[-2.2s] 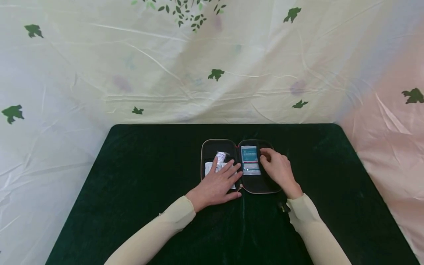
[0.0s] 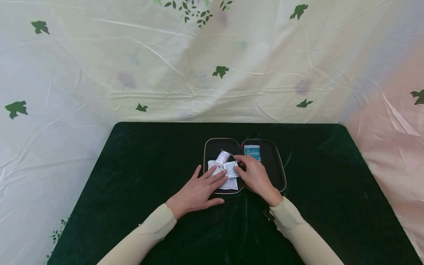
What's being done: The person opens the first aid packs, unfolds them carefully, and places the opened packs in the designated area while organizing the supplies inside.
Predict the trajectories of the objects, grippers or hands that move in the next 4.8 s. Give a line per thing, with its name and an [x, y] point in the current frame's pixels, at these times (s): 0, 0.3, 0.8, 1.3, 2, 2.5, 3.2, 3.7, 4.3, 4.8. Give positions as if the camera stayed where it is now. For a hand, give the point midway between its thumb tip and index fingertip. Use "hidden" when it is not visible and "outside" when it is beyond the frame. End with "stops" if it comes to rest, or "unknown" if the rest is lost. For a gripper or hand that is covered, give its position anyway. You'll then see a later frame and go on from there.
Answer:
small white wipe sachet: [231, 169] [233, 170] [247, 168] [260, 168] [274, 172] [278, 174] [274, 180] [271, 180] [265, 182] [262, 182]
right hand: [235, 163] [236, 162] [251, 158] [265, 159] [279, 165] [285, 167] [278, 172] [276, 172] [271, 173] [269, 174]

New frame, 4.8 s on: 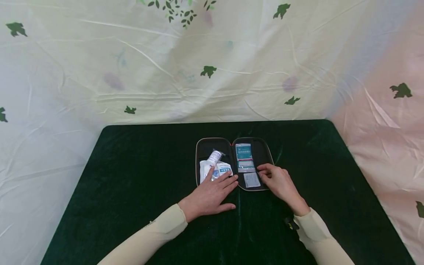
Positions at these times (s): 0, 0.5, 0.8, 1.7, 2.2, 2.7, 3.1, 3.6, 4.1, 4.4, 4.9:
right hand: [260, 171] [259, 170] [260, 170] [250, 164] [243, 164] [236, 164] [230, 165] [228, 163] [228, 164] [229, 165] [237, 163]

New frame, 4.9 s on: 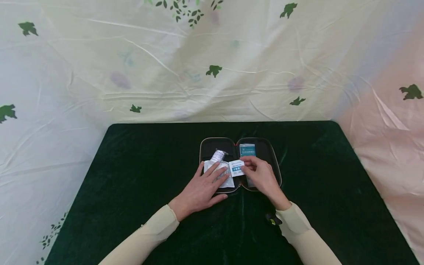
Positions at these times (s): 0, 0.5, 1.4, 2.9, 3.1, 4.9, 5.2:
small sachet with blue label: [237, 168] [247, 168] [263, 171] [269, 174] [267, 176] [259, 177] [257, 178]
right hand: [241, 163] [252, 163] [269, 165] [272, 169] [270, 169] [264, 169] [263, 171]

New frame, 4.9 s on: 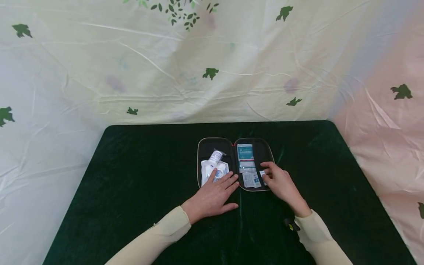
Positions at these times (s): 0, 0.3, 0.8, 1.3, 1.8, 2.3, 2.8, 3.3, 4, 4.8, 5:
small sachet with blue label: [258, 179] [256, 180] [252, 180] stops
wrapped white bandage roll: [215, 158] [215, 158] [215, 158] [215, 158] [215, 158] [215, 158] [215, 158] [213, 159] [232, 155] [243, 161] [243, 161]
right hand: [262, 170] [262, 172] [260, 173] [262, 172] [254, 164] [229, 162] [218, 162] [213, 159] [234, 155] [232, 160] [218, 170]

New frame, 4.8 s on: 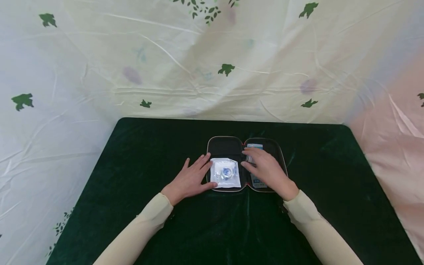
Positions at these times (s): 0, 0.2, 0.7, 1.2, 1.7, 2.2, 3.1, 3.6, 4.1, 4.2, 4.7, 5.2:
tape roll in clear wrapper: [227, 173] [227, 173] [227, 172] [243, 159] [259, 146] stops
right hand: [243, 159] [228, 168] [225, 173] [241, 160] [258, 146] [257, 145] [250, 141] [229, 153] [230, 153] stops

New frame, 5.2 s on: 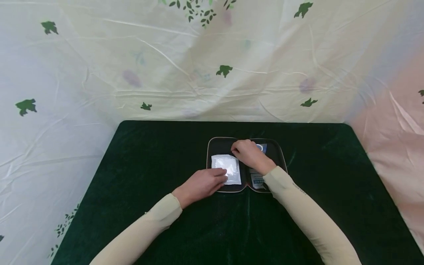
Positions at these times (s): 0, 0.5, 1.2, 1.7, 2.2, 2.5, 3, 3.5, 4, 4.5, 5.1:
large white gauze packet: [226, 169] [226, 163] [226, 158] [226, 155] stops
left hand: [227, 183] [230, 179] [224, 156] [225, 147] [224, 147] [225, 147] [223, 158] [222, 157] [218, 165] [220, 171] [218, 171]
right hand: [232, 151] [233, 151] [233, 151] [233, 151] [233, 152] [233, 154] [232, 153] [244, 144] [262, 148] [263, 158] [261, 160]

